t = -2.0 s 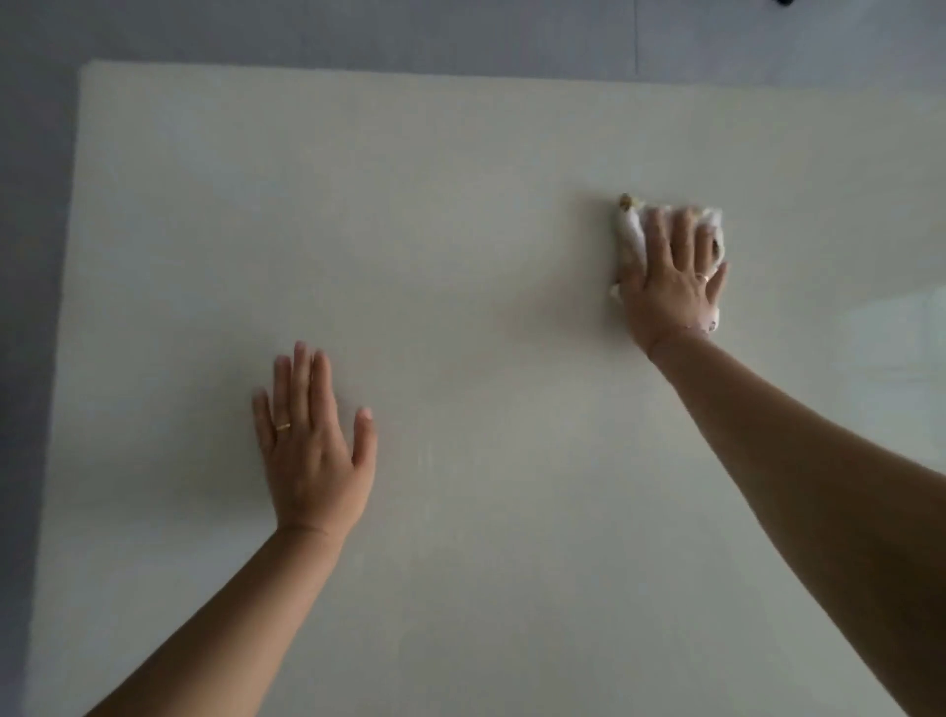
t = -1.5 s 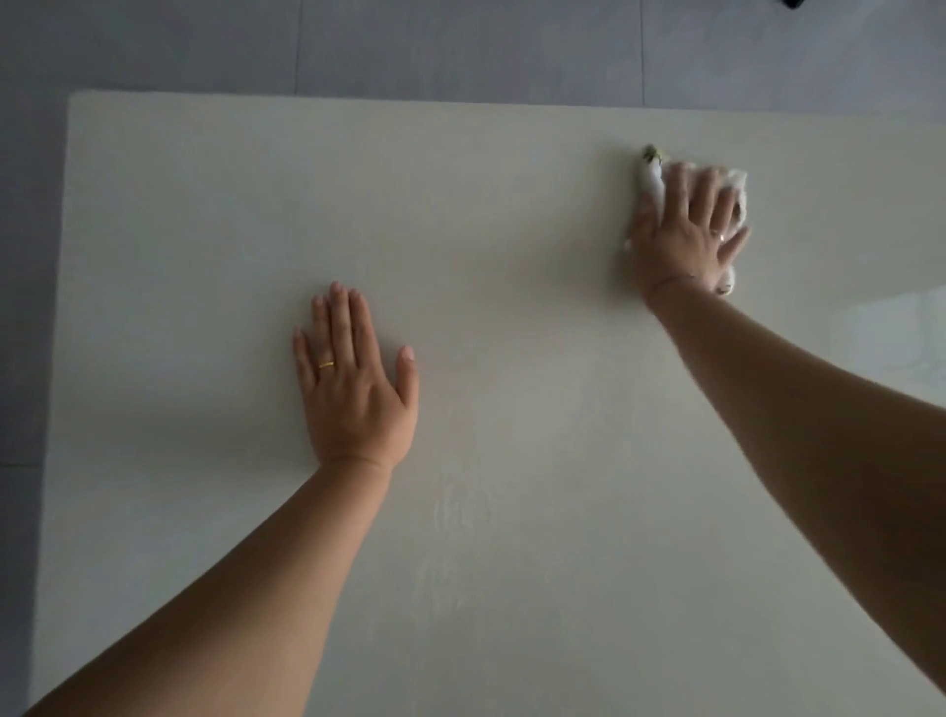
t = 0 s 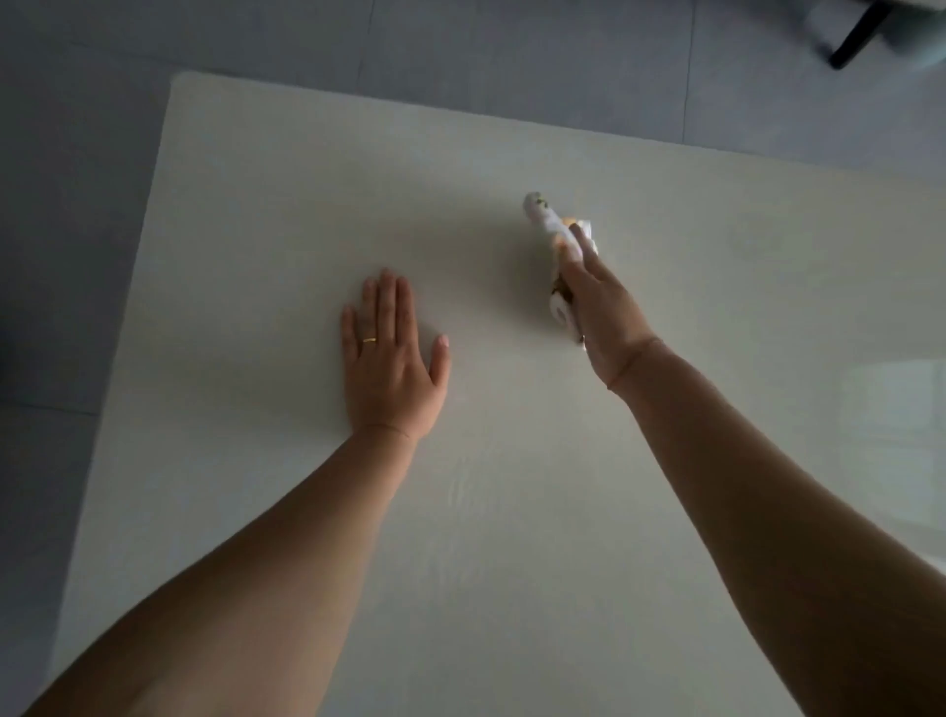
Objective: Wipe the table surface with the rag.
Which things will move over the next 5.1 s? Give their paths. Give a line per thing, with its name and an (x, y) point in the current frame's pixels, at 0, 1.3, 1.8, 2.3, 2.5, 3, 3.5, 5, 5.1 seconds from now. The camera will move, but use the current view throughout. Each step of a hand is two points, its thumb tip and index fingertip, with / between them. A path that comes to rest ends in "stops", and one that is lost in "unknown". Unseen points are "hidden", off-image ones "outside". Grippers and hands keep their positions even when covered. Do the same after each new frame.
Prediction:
white rag with yellow cartoon print: (565, 263) (559, 377) (472, 288) (495, 371) (675, 399) (677, 479) (661, 534) outside outside
left hand: (438, 339)/(398, 285) (419, 395)/(389, 341) (412, 394)/(385, 340) (395, 397)/(379, 340) (395, 400)/(380, 341) (360, 524)/(342, 462) (361, 536)/(342, 473) outside/(289, 648) outside/(292, 668)
right hand: (556, 240)/(532, 211) (518, 386)/(533, 331) (428, 321)/(432, 263) (460, 401)/(462, 347) (633, 383)/(671, 347) (636, 462)/(680, 428) (618, 517)/(666, 480) outside outside

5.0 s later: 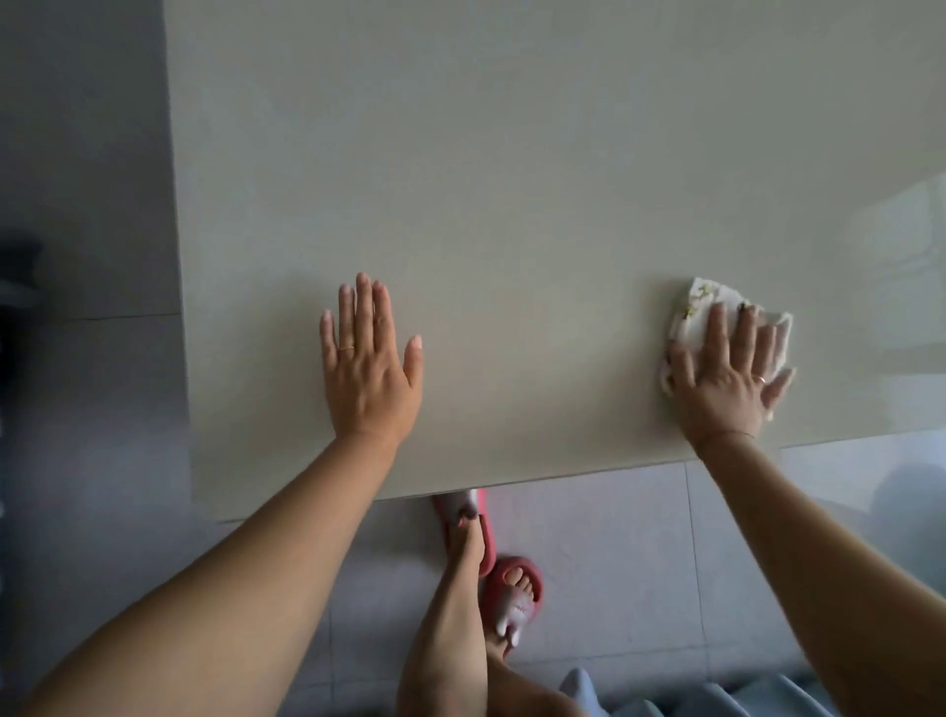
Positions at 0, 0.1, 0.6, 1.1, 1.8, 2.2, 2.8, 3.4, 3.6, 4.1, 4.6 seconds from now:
white rag with yellow cartoon print: (727, 349) (685, 361) (657, 400) (492, 422) (339, 400) (327, 356) (452, 238) (362, 237) (459, 133) (465, 65) (405, 11)
left hand: (411, 337)/(374, 290) (417, 364)/(380, 319) (414, 364)/(377, 315) (303, 389)/(276, 337) (249, 399)/(227, 346) (250, 395)/(228, 346) (257, 273)/(229, 225) (282, 206)/(258, 162) (286, 204)/(258, 161) (292, 89)/(259, 50) (295, 100)/(263, 64)
right hand: (685, 343)/(726, 305) (627, 353)/(674, 319) (608, 393)/(651, 357) (441, 428)/(477, 379) (316, 433)/(313, 376) (301, 392)/(297, 334) (412, 242)/(442, 197) (325, 278)/(318, 220) (420, 146)/(439, 96) (423, 64)/(451, 17) (361, 32)/outside

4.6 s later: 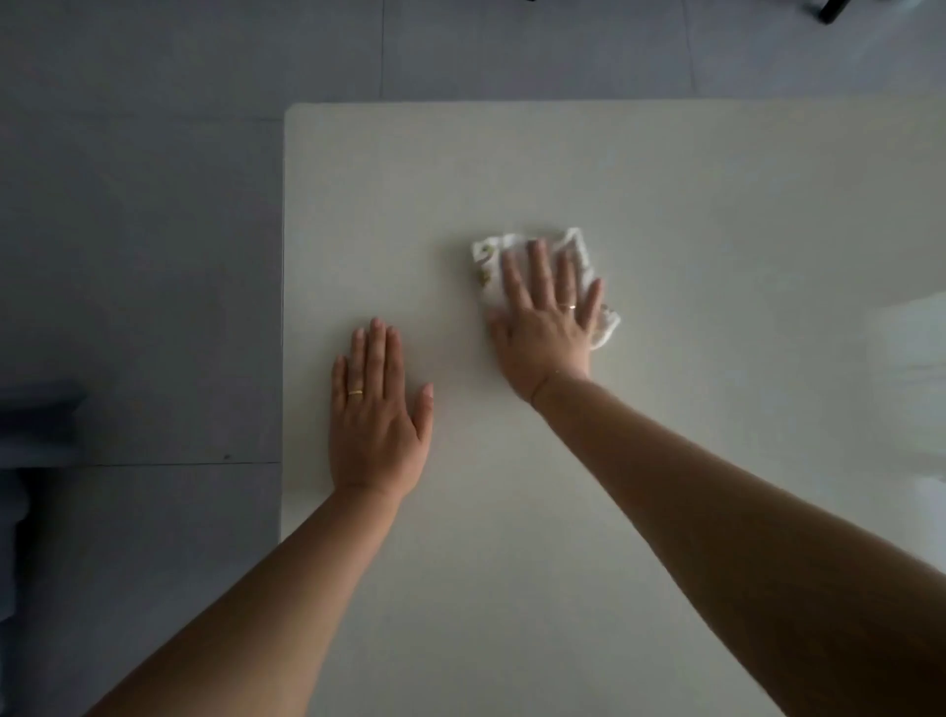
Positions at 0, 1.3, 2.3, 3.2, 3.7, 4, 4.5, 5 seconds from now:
white rag with yellow cartoon print: (544, 290) (496, 156) (336, 159) (339, 338) (335, 427) (482, 374) (412, 493) (324, 593)
left hand: (421, 384)/(385, 335) (406, 302)/(371, 253) (389, 300)/(351, 249) (361, 414)/(302, 373) (396, 576)/(344, 519) (398, 576)/(342, 517) (383, 712)/(342, 637) outside/(318, 661)
right hand: (493, 307)/(509, 249) (451, 150)/(464, 109) (302, 176)/(296, 129) (317, 371)/(304, 313) (317, 479)/(297, 419) (435, 388)/(457, 333) (371, 516)/(384, 453) (302, 625)/(301, 556)

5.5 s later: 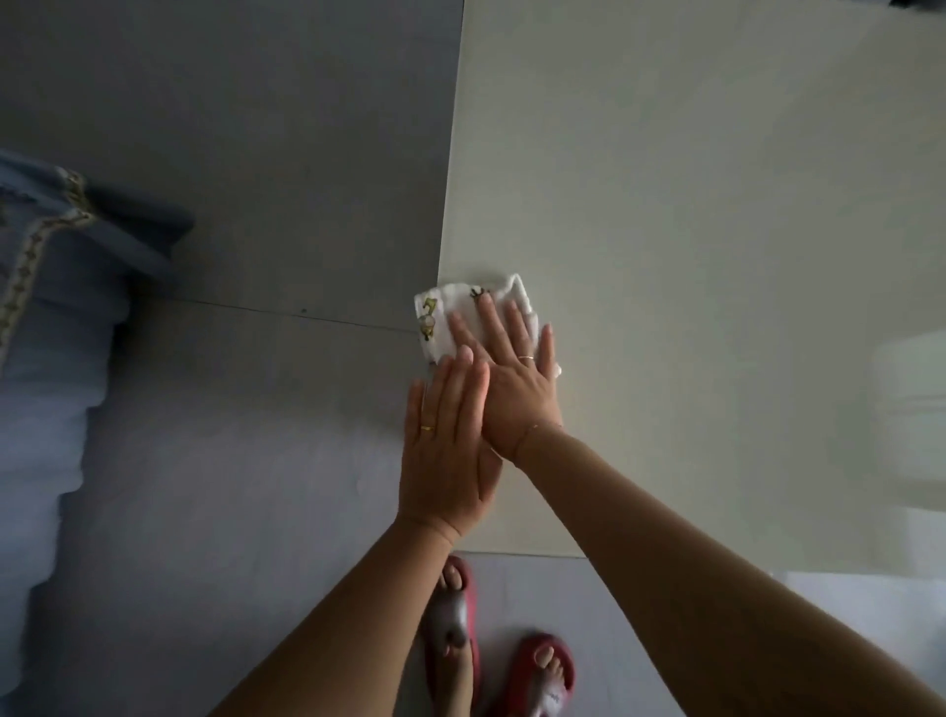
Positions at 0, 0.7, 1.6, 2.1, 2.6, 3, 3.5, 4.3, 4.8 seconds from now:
white rag with yellow cartoon print: (483, 339) (460, 438) (479, 171) (487, 69) (492, 24) outside (509, 2) (558, 320) (534, 463)
left hand: (496, 416)/(471, 352) (420, 458)/(396, 412) (470, 230)/(444, 197) (480, 173)/(447, 131) (484, 173)/(450, 134) (483, 171)/(451, 138) (484, 173)/(450, 136) (518, 288)/(499, 242) (496, 463)/(479, 414)
right hand: (454, 366)/(454, 309) (421, 483)/(414, 420) (450, 190)/(446, 146) (462, 85)/(456, 44) (464, 38)/outside outside (482, 13)/outside (518, 341)/(534, 286) (495, 494)/(514, 429)

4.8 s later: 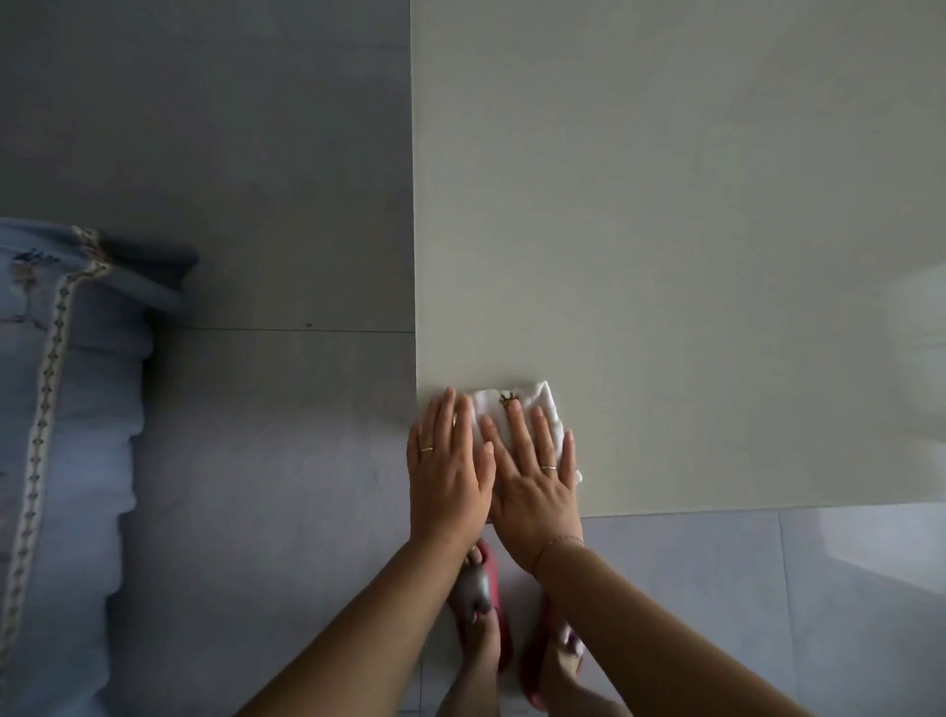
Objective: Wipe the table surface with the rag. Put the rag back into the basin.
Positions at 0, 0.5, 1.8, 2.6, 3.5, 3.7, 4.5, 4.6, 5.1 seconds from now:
white rag with yellow cartoon print: (514, 441) (512, 453) hidden hidden hidden outside outside outside outside
left hand: (482, 444)/(463, 404) (495, 455)/(470, 462) unknown
right hand: (484, 471)/(493, 414) (538, 442)/(565, 426) unknown

